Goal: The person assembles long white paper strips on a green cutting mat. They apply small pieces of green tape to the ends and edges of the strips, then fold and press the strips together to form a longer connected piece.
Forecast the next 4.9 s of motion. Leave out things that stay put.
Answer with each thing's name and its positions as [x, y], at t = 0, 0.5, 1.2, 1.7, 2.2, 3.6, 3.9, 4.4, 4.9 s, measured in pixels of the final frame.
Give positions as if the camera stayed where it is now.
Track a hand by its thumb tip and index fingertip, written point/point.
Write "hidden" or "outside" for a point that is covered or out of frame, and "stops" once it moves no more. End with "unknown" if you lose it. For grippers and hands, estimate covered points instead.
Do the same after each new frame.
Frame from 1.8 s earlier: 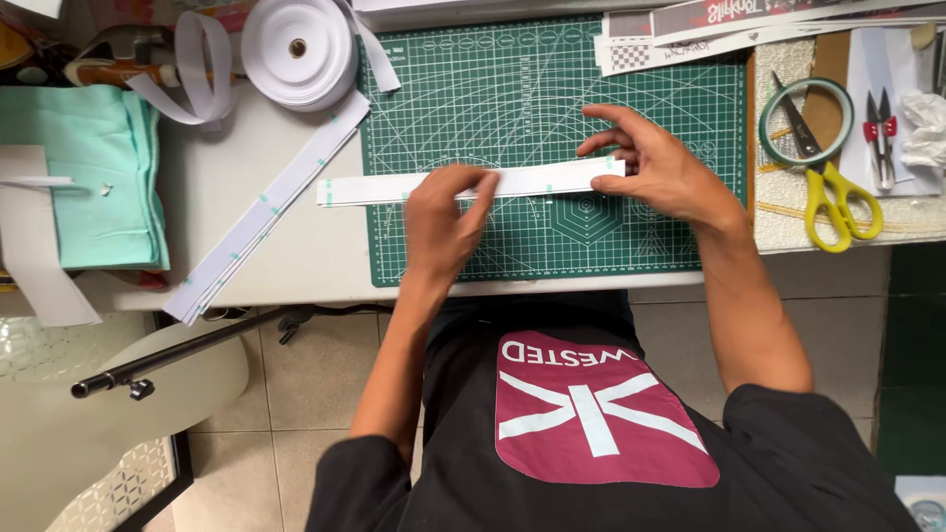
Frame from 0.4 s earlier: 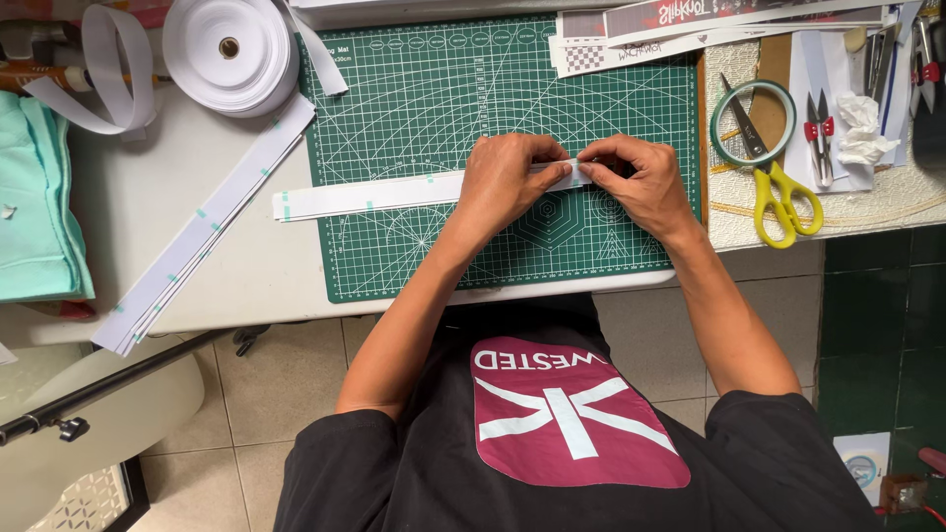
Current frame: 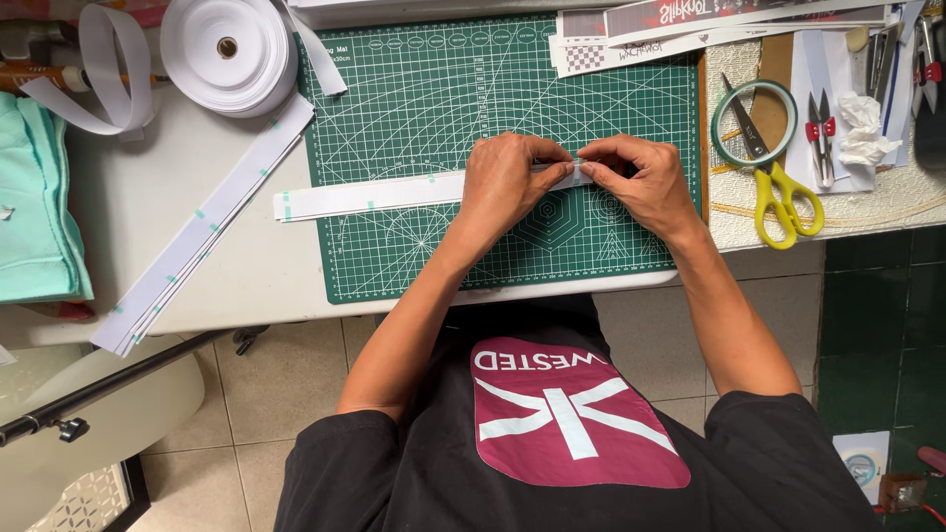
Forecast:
white paper strip with green tape tabs: [435, 189] [437, 188] [438, 187] [439, 186] [442, 184] [501, 133] [513, 137] [525, 163] [528, 167]
left hand: [573, 167]/[568, 161] [574, 163]/[570, 157] [574, 163]/[569, 158] [577, 162]/[570, 156] [572, 158]/[570, 153] [463, 43]/[482, 34] [420, 89]/[436, 88] [427, 150]/[402, 128] [438, 160]/[432, 148]
right hand: [583, 168]/[582, 155] [585, 168]/[584, 159] [584, 162]/[585, 157] [584, 165]/[586, 161] [600, 152]/[593, 136] [518, 186]/[500, 163] [551, 156]/[532, 131] [486, 144]/[483, 116] [457, 154]/[460, 133]

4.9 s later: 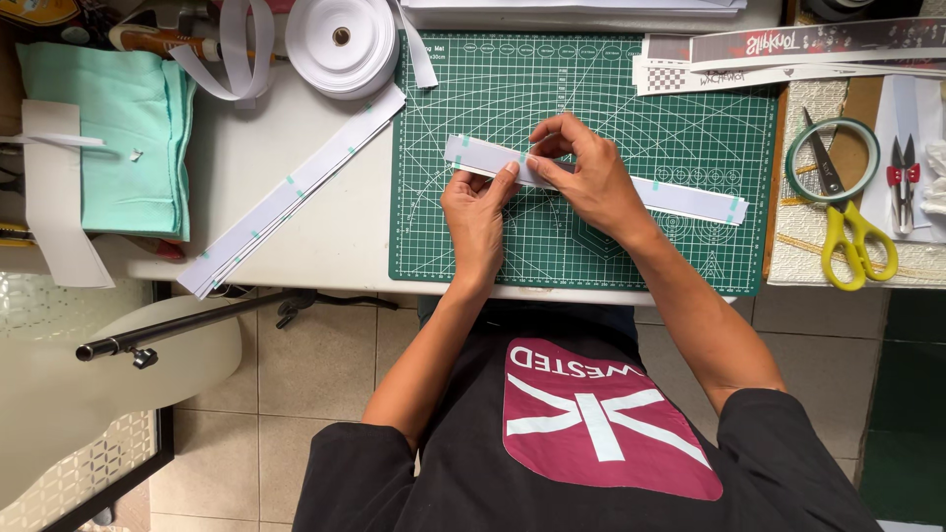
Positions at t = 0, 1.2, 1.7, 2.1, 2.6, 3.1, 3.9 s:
left hand: [509, 165]/[504, 154] [509, 170]/[506, 161] [512, 171]/[509, 162] [514, 172]/[509, 165] [514, 172]/[511, 161] [467, 153]/[476, 146] [476, 156]/[478, 149]
right hand: [528, 161]/[534, 142] [527, 164]/[522, 153] [526, 164]/[524, 158] [526, 161]/[527, 161] [526, 165]/[525, 160] [529, 165]/[530, 165] [500, 165]/[492, 148]

